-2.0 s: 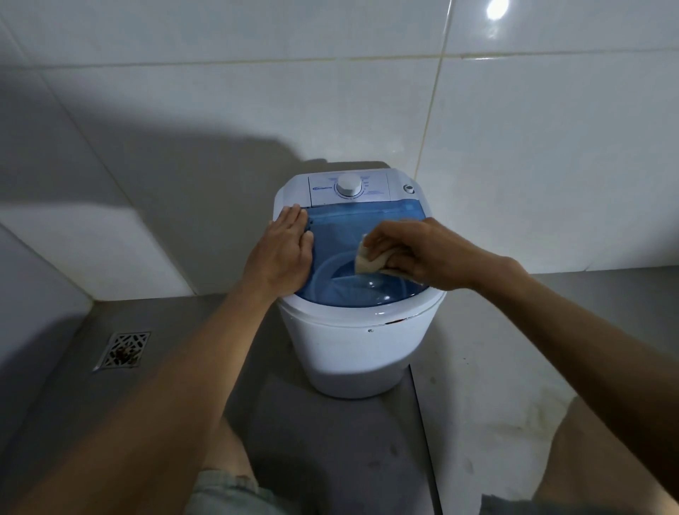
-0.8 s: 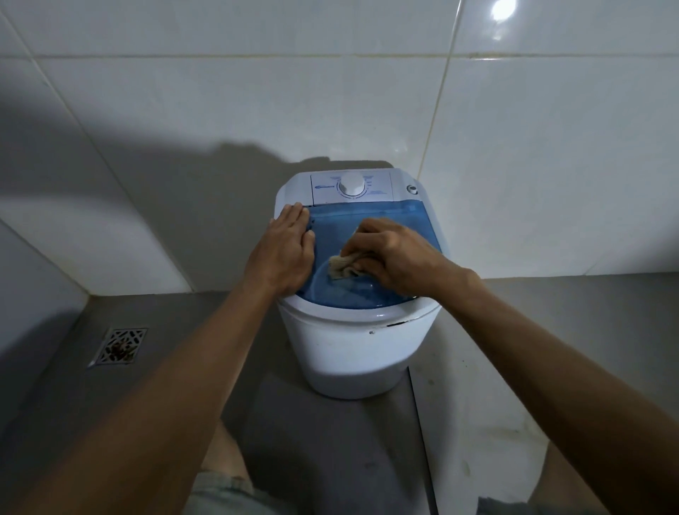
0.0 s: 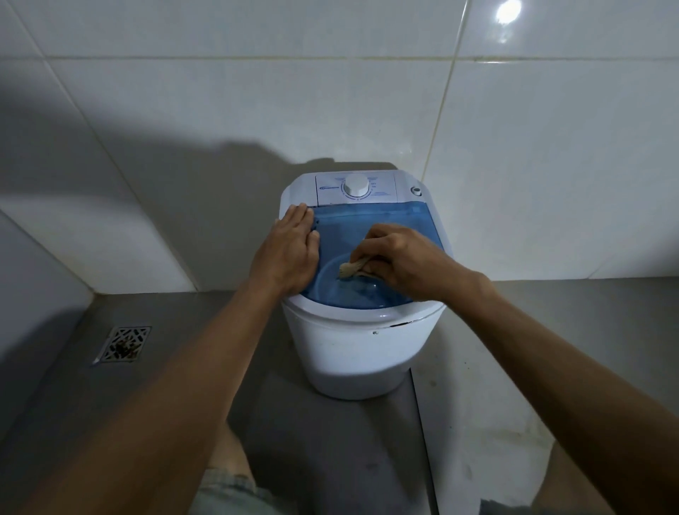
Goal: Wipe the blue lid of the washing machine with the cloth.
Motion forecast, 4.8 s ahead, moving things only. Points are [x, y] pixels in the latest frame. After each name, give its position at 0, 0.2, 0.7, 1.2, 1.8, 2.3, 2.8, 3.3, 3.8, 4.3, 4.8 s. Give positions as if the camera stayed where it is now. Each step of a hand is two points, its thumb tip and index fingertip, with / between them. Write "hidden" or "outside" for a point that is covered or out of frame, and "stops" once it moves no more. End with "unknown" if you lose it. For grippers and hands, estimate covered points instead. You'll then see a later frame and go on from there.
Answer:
beige frayed cloth: [352, 269] [351, 270] [377, 268] [367, 267] [408, 251] [361, 292] [373, 241] [338, 231] [316, 198] [316, 262] [310, 198]
left hand: [312, 228]/[310, 209] [314, 229]/[311, 208] [313, 230]/[310, 208] [311, 228]/[309, 208] [313, 230]/[311, 213] [313, 231]/[309, 215] [310, 227]/[306, 205] [266, 202]/[276, 205] [258, 200]/[302, 192] [250, 205]/[295, 199] [261, 204]/[288, 204]
right hand: [359, 263]/[352, 260] [359, 266]/[353, 263] [385, 272]/[362, 261] [370, 262]/[362, 259] [428, 248]/[425, 242] [382, 291]/[377, 282] [335, 275]/[323, 240] [298, 261]/[300, 225] [286, 202]/[283, 183] [297, 292]/[286, 252] [287, 185]/[294, 176]

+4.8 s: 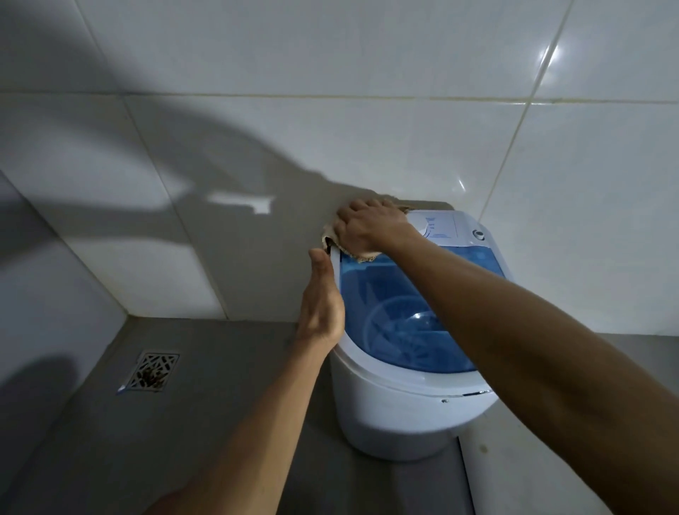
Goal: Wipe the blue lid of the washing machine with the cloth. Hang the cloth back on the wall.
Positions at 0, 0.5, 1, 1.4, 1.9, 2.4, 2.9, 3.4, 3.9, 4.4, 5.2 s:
beige frayed cloth: [359, 236] [393, 255] [459, 247] [421, 270] [492, 352] [410, 330] [483, 288] [453, 289] [411, 252] [456, 71] hidden
left hand: [316, 245]/[338, 242] [333, 250]/[316, 238] [348, 250]/[341, 247] [338, 246]/[343, 249] [334, 247]/[331, 252] [357, 261]/[337, 249] [430, 298]/[405, 263] [416, 281]/[411, 275] [363, 219]/[361, 225] [367, 46]/[373, 51] unknown
right hand: [337, 221]/[342, 212] [373, 270]/[371, 236] [434, 244]/[449, 215] [382, 285]/[395, 245] [467, 384]/[460, 320] [376, 366]/[369, 315] [454, 292]/[457, 257] [464, 251]/[455, 222] [441, 215]/[444, 212] [525, 44]/[521, 31] unknown

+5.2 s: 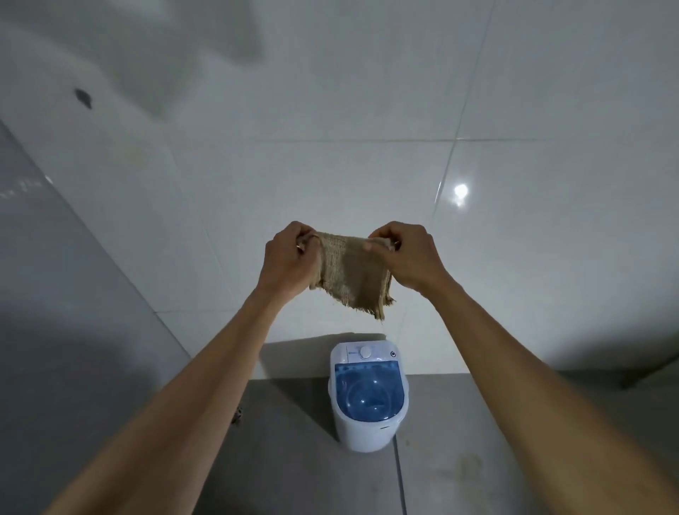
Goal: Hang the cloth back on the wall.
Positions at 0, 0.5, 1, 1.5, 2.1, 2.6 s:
beige frayed cloth: [352, 272] [295, 222] [209, 186] [83, 126] [98, 136] [93, 133]
left hand: [309, 238]/[315, 239] [235, 202]/[253, 201] [160, 170]/[168, 158] [39, 109]/[48, 94] [70, 119]/[71, 114] [84, 132]/[74, 112]
right hand: [366, 243]/[370, 239] [329, 189]/[311, 195] [218, 151]/[207, 152] [92, 107]/[80, 101] [121, 132]/[103, 109] [124, 140]/[105, 112]

